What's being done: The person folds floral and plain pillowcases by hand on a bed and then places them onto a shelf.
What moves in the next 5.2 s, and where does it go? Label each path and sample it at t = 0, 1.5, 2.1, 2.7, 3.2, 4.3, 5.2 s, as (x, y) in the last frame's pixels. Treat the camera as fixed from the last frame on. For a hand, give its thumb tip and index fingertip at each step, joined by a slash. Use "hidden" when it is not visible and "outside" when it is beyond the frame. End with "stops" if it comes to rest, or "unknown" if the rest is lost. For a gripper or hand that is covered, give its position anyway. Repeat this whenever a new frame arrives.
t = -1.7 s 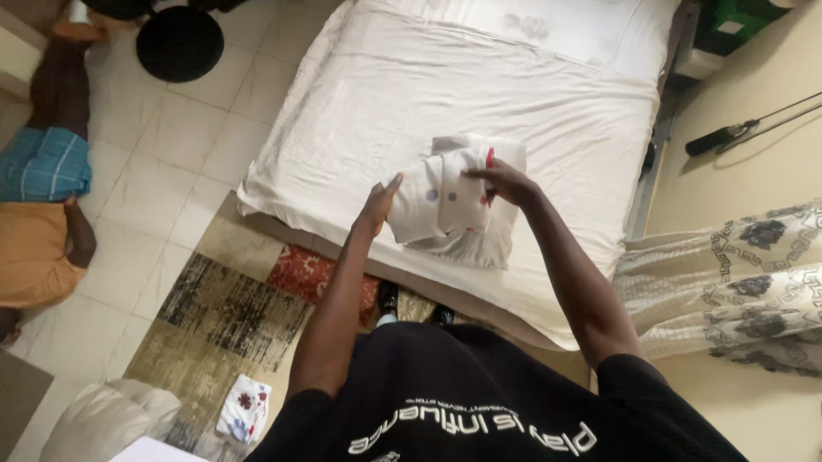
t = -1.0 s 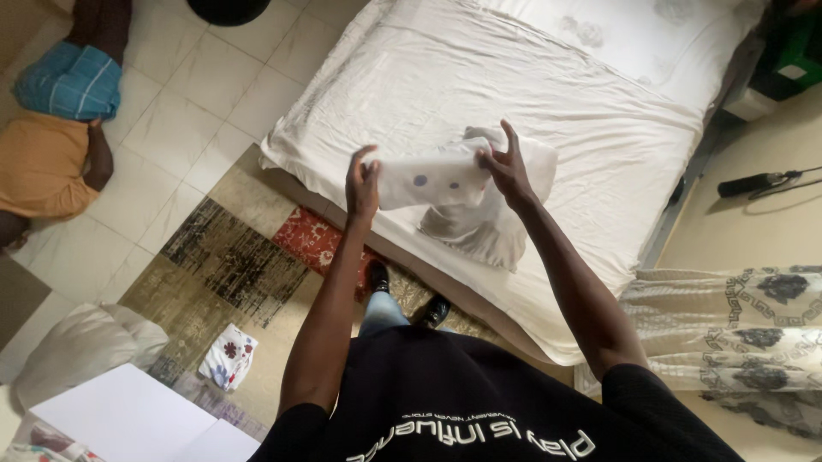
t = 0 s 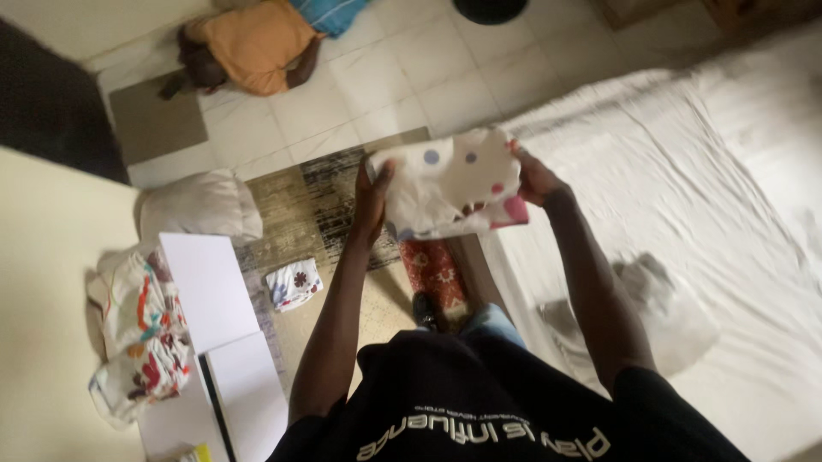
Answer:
folded white polka-dot pillowcase: (447, 186) (283, 285) (273, 291) (290, 290) stops
left hand: (389, 166)/(383, 155) (253, 300)/(250, 305) (263, 301)/(259, 312) (289, 300)/(280, 315) (237, 279)/(242, 274) (305, 170)/(313, 146) (639, 223)/(642, 222)
right hand: (513, 145)/(489, 150) (275, 266)/(263, 261) (267, 272)/(266, 272) (295, 272)/(286, 268) (271, 226)/(268, 227) (468, 148)/(461, 134) (690, 363)/(689, 352)

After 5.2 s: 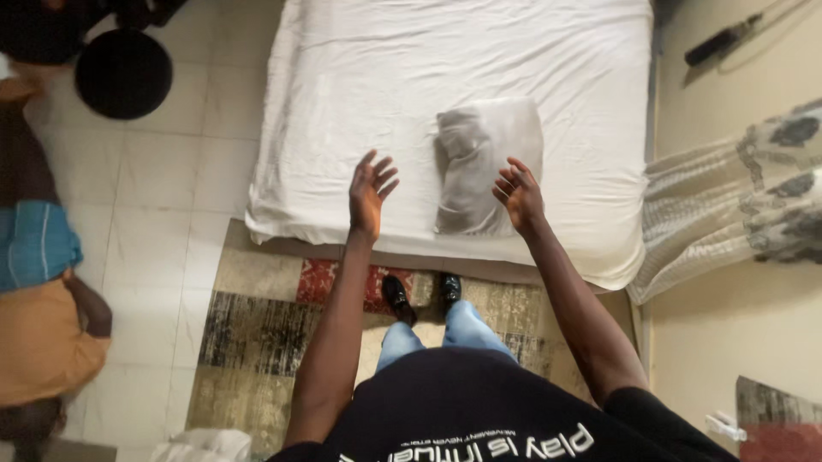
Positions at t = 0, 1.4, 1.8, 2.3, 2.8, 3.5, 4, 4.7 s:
plain off-white pillow: (485, 167) (476, 180) (402, 196) (245, 303) (134, 449) outside (159, 453) (214, 423)
left hand: (368, 165)/(376, 151) (454, 181)/(440, 185) (370, 209)/(364, 207) (214, 336)/(221, 325) outside outside outside (244, 419)/(250, 408)
right hand: (516, 173)/(510, 164) (512, 162)/(508, 167) (435, 165)/(437, 165) (250, 255)/(258, 242) (104, 413)/(117, 401) outside/(61, 441) (126, 443)/(123, 433) (196, 403)/(194, 402)

